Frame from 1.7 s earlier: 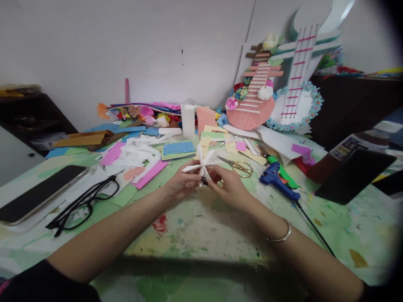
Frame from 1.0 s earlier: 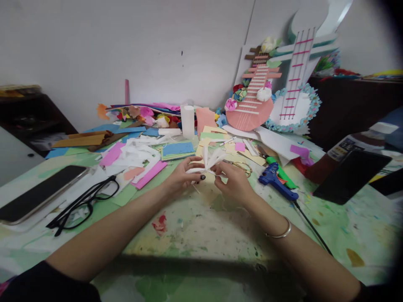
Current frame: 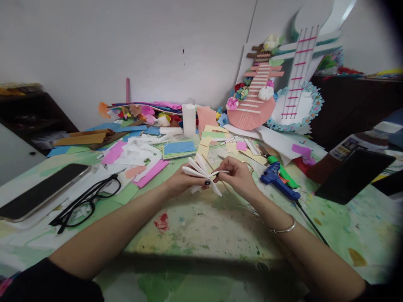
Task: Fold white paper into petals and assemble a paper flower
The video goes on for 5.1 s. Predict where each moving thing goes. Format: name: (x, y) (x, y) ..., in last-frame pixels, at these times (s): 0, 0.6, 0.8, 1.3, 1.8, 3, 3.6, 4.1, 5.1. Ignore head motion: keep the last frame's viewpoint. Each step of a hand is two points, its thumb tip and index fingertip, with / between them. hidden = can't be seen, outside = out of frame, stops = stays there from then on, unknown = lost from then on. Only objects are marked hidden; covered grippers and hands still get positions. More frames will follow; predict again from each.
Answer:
left hand: (211, 183)/(211, 179) (209, 177)/(211, 170) (210, 177)/(210, 170) (210, 176)/(208, 169) (209, 175)/(208, 168) (206, 173)/(201, 166) (206, 170)/(202, 166) (206, 169)/(202, 165) (202, 164)/(211, 162)
right hand: (217, 174)/(220, 172) (212, 177)/(210, 177) (213, 175)/(210, 178) (214, 175)/(209, 176) (218, 171)/(215, 163) (218, 173)/(214, 177) (215, 176)/(211, 180) (217, 174)/(211, 177) (206, 181)/(214, 179)

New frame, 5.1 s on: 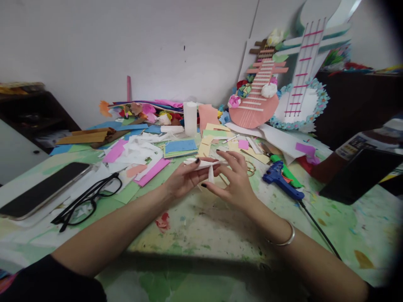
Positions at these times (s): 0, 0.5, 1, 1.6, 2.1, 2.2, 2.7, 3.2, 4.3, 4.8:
left hand: (203, 163)/(213, 161) (205, 170)/(207, 163) (202, 169)/(204, 162) (205, 174)/(207, 162) (212, 177)/(212, 163) (213, 179)/(214, 170) (210, 176)/(210, 179) (208, 177)/(205, 179) (208, 176)/(210, 177) (208, 177)/(210, 178)
right hand: (208, 180)/(216, 178) (219, 170)/(220, 172) (219, 170)/(220, 171) (221, 170)/(224, 171) (219, 172)/(218, 171) (217, 174)/(215, 172) (218, 175)/(217, 174) (218, 176)/(216, 175) (214, 176)/(213, 179) (213, 178)/(212, 182)

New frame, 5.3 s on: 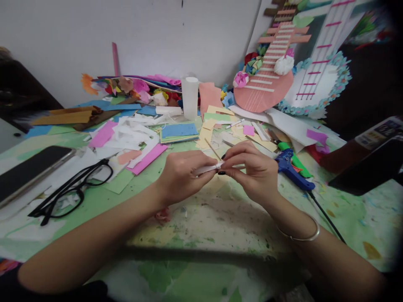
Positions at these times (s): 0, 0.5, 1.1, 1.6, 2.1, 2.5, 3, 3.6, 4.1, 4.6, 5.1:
left hand: (216, 167)/(217, 167) (218, 163)/(221, 169) (221, 170)/(215, 170) (214, 169)/(212, 168) (214, 170)/(213, 166) (213, 168)/(213, 166) (209, 168)/(212, 170) (207, 172)/(210, 174) (206, 170)/(211, 169) (206, 171)/(212, 173) (206, 172)/(208, 174)
right hand: (222, 166)/(221, 170) (225, 161)/(221, 167) (221, 167)/(217, 175) (221, 165)/(218, 172) (225, 165)/(220, 173) (226, 164)/(222, 171) (217, 172)/(218, 169) (217, 175)/(215, 173) stops

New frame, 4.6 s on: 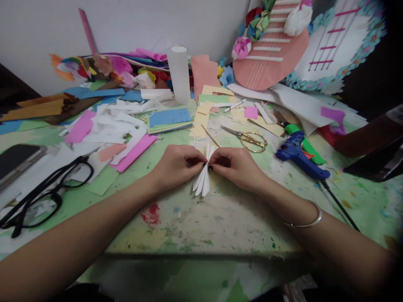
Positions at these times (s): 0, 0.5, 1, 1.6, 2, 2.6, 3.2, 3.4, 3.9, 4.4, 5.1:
thin white string: hidden hidden hidden hidden hidden hidden hidden hidden (192, 158) (193, 157) (189, 151)
left hand: (201, 163)/(208, 165) (201, 165)/(204, 167) (203, 164)/(205, 166) (207, 164)/(208, 164) (205, 164)/(204, 162) (205, 167)/(206, 163) (201, 157)/(200, 157) (204, 155)/(201, 158) (207, 155)/(194, 152) (202, 153)/(195, 150) (176, 132)/(170, 126)
right hand: (214, 167)/(209, 168) (215, 168)/(211, 169) (212, 163)/(209, 161) (213, 163)/(212, 154) (214, 166)/(212, 155) (212, 168)/(209, 155) (212, 164)/(210, 148) (212, 161)/(211, 147) (213, 157)/(214, 143) (211, 153)/(218, 143) (222, 176)/(209, 152)

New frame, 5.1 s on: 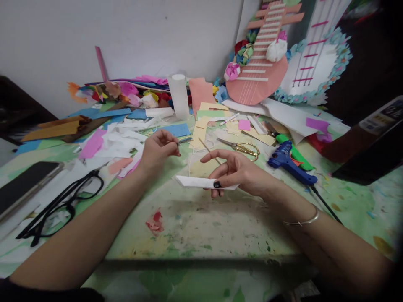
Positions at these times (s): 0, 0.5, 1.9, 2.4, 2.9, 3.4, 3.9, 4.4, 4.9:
thin white string: (188, 162) (189, 175) hidden hidden hidden hidden hidden (215, 169) (213, 168)
left hand: (177, 146)/(171, 141) (188, 166)/(197, 170) (209, 161)/(205, 160) (205, 162)/(202, 157) (209, 160)/(206, 156) (210, 165)/(210, 155) (208, 165)/(209, 156) (213, 175)/(213, 176) (224, 158)/(221, 159)
right hand: (216, 184)/(205, 163) (236, 142)/(239, 134) (209, 174)/(199, 153) (212, 169)/(204, 158) (207, 163)/(202, 156) (210, 162)/(205, 154) (213, 159)/(208, 154) (219, 159)/(212, 156) (212, 176)/(204, 178)

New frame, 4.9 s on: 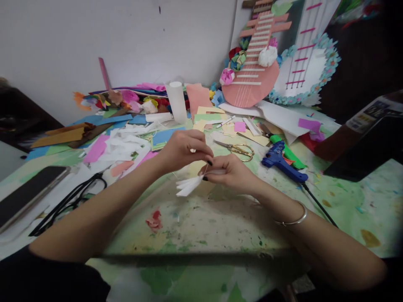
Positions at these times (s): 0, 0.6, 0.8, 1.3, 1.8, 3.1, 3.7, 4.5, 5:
thin white string: (206, 169) (211, 161) (213, 164) (202, 167) (178, 186) (208, 169) (216, 178) (206, 170) hidden
left hand: (216, 158)/(213, 160) (205, 169)/(213, 169) (210, 175)/(212, 177) (206, 159)/(206, 165) (201, 160)/(201, 165) (211, 171)/(208, 174) (218, 170)/(197, 169) (214, 173)/(212, 169) (207, 163)/(206, 148)
right hand: (206, 176)/(199, 178) (215, 152)/(215, 150) (214, 152)/(215, 151) (209, 168)/(201, 169) (211, 156)/(211, 155) (216, 168)/(216, 166) (217, 170)/(219, 169) (210, 169)/(206, 166) (210, 158)/(209, 161)

